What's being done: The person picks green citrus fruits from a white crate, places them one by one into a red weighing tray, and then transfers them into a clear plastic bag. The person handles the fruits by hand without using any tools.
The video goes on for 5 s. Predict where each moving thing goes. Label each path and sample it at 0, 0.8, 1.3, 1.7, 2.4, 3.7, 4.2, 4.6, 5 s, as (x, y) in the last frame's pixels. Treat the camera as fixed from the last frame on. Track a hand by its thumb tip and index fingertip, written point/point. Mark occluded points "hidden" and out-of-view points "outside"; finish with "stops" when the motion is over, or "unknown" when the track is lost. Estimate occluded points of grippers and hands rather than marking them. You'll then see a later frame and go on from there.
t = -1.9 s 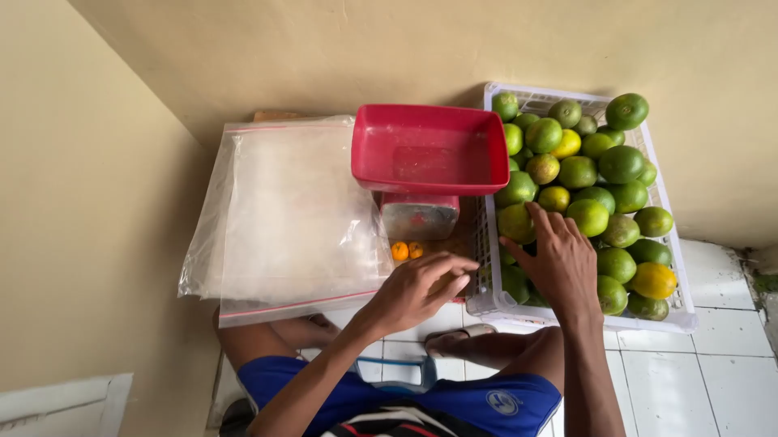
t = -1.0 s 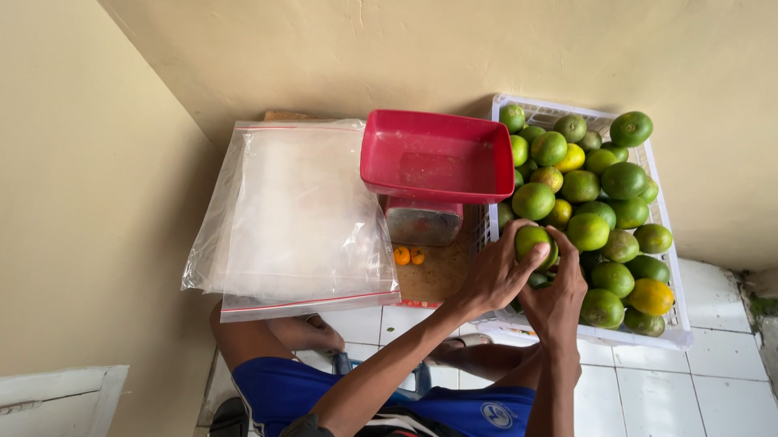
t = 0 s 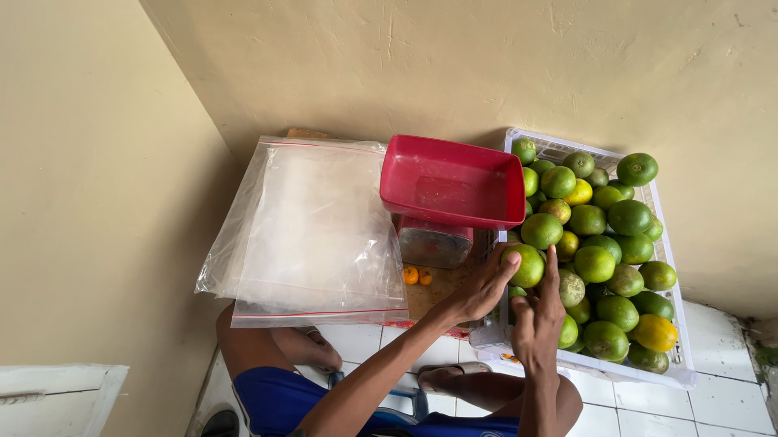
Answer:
green citrus fruit with yellow patch: (523, 265) (522, 273) (517, 272) (521, 271) (527, 271) (541, 294) (567, 291) (544, 208) (434, 166)
left hand: (512, 256)/(531, 254) (516, 254)/(529, 254) (538, 274)/(536, 253) (525, 257)/(528, 260) (525, 260)/(528, 247) (538, 309)/(548, 268) (552, 326)/(552, 280) (545, 324)/(550, 308) (545, 326)/(552, 309)
right hand: (522, 302)/(552, 247) (545, 286)/(542, 249) (502, 286)/(540, 254) (509, 282)/(542, 253) (514, 283)/(566, 251) (525, 291)/(560, 270) (613, 296)/(559, 280) (516, 228)/(570, 185) (432, 191)/(435, 146)

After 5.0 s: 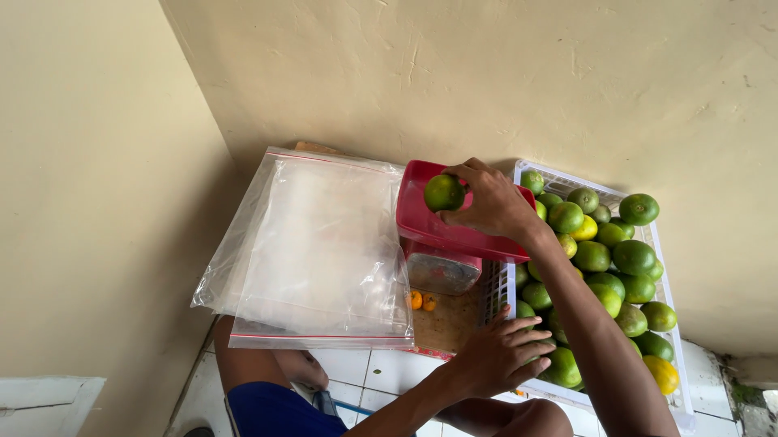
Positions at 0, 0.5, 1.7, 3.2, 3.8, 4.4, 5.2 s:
green citrus fruit with yellow patch: (444, 193) (447, 191) (479, 203) (427, 188) (434, 191) (428, 191) (428, 191)
left hand: (546, 363)/(552, 346) (417, 255)/(426, 252) (462, 233)/(474, 177) (424, 210)/(413, 181) (443, 207)/(439, 173) (559, 336)/(563, 321) (579, 309)/(590, 281)
right hand: (441, 219)/(445, 173) (449, 217)/(450, 173) (474, 233)/(491, 159) (568, 271)/(572, 248) (602, 294)/(612, 268) (606, 331)/(621, 294) (625, 333)/(640, 297)

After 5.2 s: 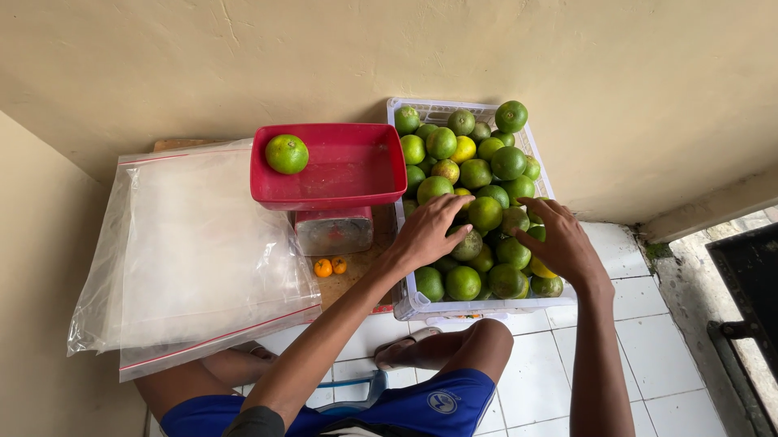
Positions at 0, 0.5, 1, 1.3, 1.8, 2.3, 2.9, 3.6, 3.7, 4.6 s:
bright green citrus fruit: (485, 212) (486, 211) (469, 241) (466, 238) (442, 236) (442, 237) (446, 235) (444, 226) (435, 224) (440, 245)
olive-green citrus fruit: (507, 280) (507, 280) (507, 280) (507, 280) (507, 280) (507, 280) (507, 280) (514, 257) (499, 252) (474, 260)
left hand: (470, 227)/(475, 197) (457, 240)/(462, 216) (439, 228)/(457, 206) (468, 256)/(462, 209) (415, 228)/(438, 246) (438, 236)/(445, 213) (439, 233)/(446, 211) (433, 215)/(445, 204) (426, 212)/(445, 199) (436, 220)/(457, 225)
right hand: (511, 235)/(517, 198) (479, 234)/(490, 193) (501, 222)/(460, 247) (491, 235)/(496, 218) (435, 255)/(459, 208) (475, 235)/(446, 222) (478, 237)/(478, 233) (514, 252)/(529, 227) (514, 238)/(497, 230) (499, 245)/(469, 243)

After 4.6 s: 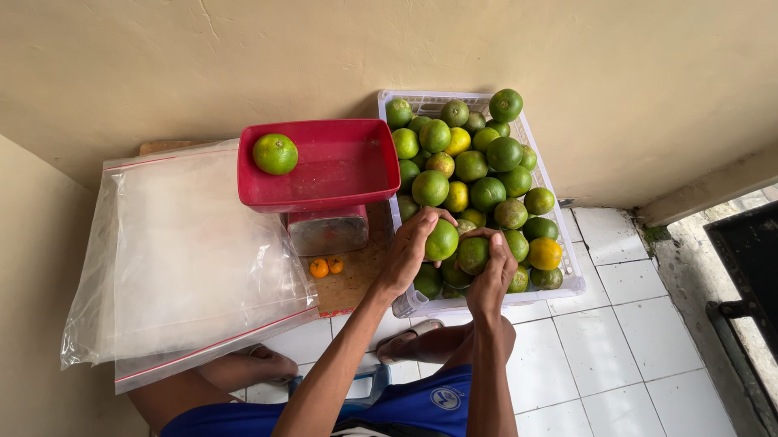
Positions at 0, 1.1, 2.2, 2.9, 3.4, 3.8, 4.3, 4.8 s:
bright green citrus fruit: (439, 239) (434, 234) (427, 226) (443, 230) (440, 224) (441, 239) (461, 207) (357, 129)
olive-green citrus fruit: (474, 254) (483, 243) (496, 245) (505, 275) stops
left hand: (434, 213)/(456, 218) (417, 206)/(450, 215) (433, 210)/(445, 201) (431, 212)/(452, 203) (441, 196)/(442, 188) (439, 199)/(464, 233) (423, 213)/(451, 198) (448, 232)/(466, 219)
right hand: (499, 237)/(468, 236) (505, 235)/(488, 219) (475, 237)/(505, 224) (438, 231)/(459, 205) (461, 241)/(464, 197) (437, 248)/(468, 207) (527, 201)/(491, 182) (384, 134)/(400, 96)

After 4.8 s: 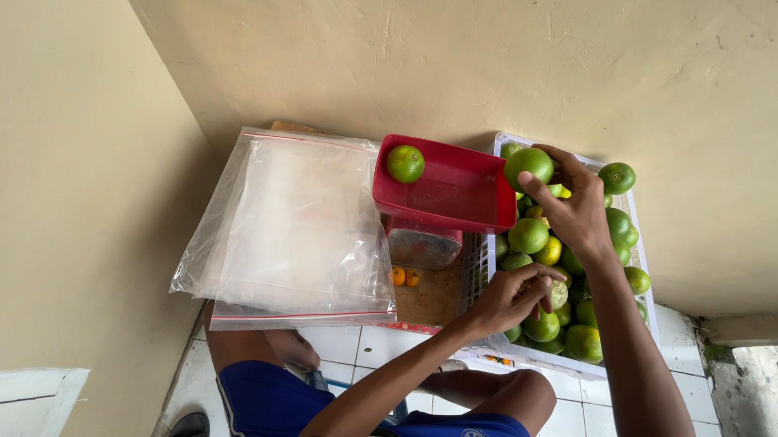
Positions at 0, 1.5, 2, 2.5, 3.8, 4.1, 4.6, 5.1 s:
bright green citrus fruit: (529, 169) (437, 163) (435, 166) (436, 166) (445, 172) stops
green citrus fruit: (541, 324) (541, 324) (541, 324) (541, 324) (541, 324) (541, 324) (543, 320) (579, 295)
left hand: (546, 282)/(566, 275) (347, 148)/(351, 124) (348, 148)/(352, 124) (347, 151)/(353, 128) (498, 212)/(511, 192) (543, 289)/(552, 277) (540, 294)/(552, 289) (533, 260)/(553, 255)
right hand: (522, 175)/(541, 146) (439, 187)/(436, 149) (437, 189)/(438, 149) (440, 187)/(436, 150) (584, 247)/(591, 221) (607, 289)/(610, 269) (541, 331)/(562, 315) (572, 299)/(607, 274)

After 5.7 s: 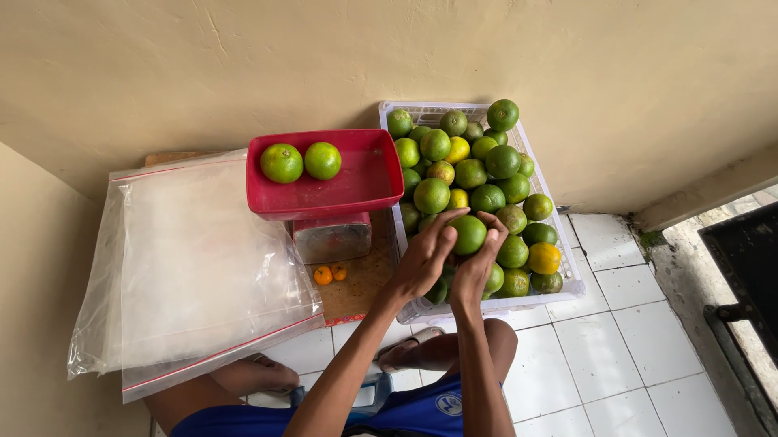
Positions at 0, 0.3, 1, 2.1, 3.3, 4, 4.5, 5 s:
green citrus fruit: (467, 234) (443, 226) (458, 245) (473, 240) (466, 233) (453, 205) (356, 148) (360, 155)
left hand: (450, 224)/(468, 203) (456, 228)/(452, 198) (446, 225)/(465, 217) (474, 251)/(471, 216) (471, 250)/(469, 213) (464, 235)/(458, 182) (354, 172)/(360, 134) (353, 173)/(363, 145)
right hand: (499, 233)/(483, 216) (469, 238)/(463, 221) (470, 250)/(465, 228) (505, 237)/(475, 224) (449, 247)/(492, 225) (461, 246)/(492, 230) (472, 245)/(474, 239) (473, 246)/(470, 240)

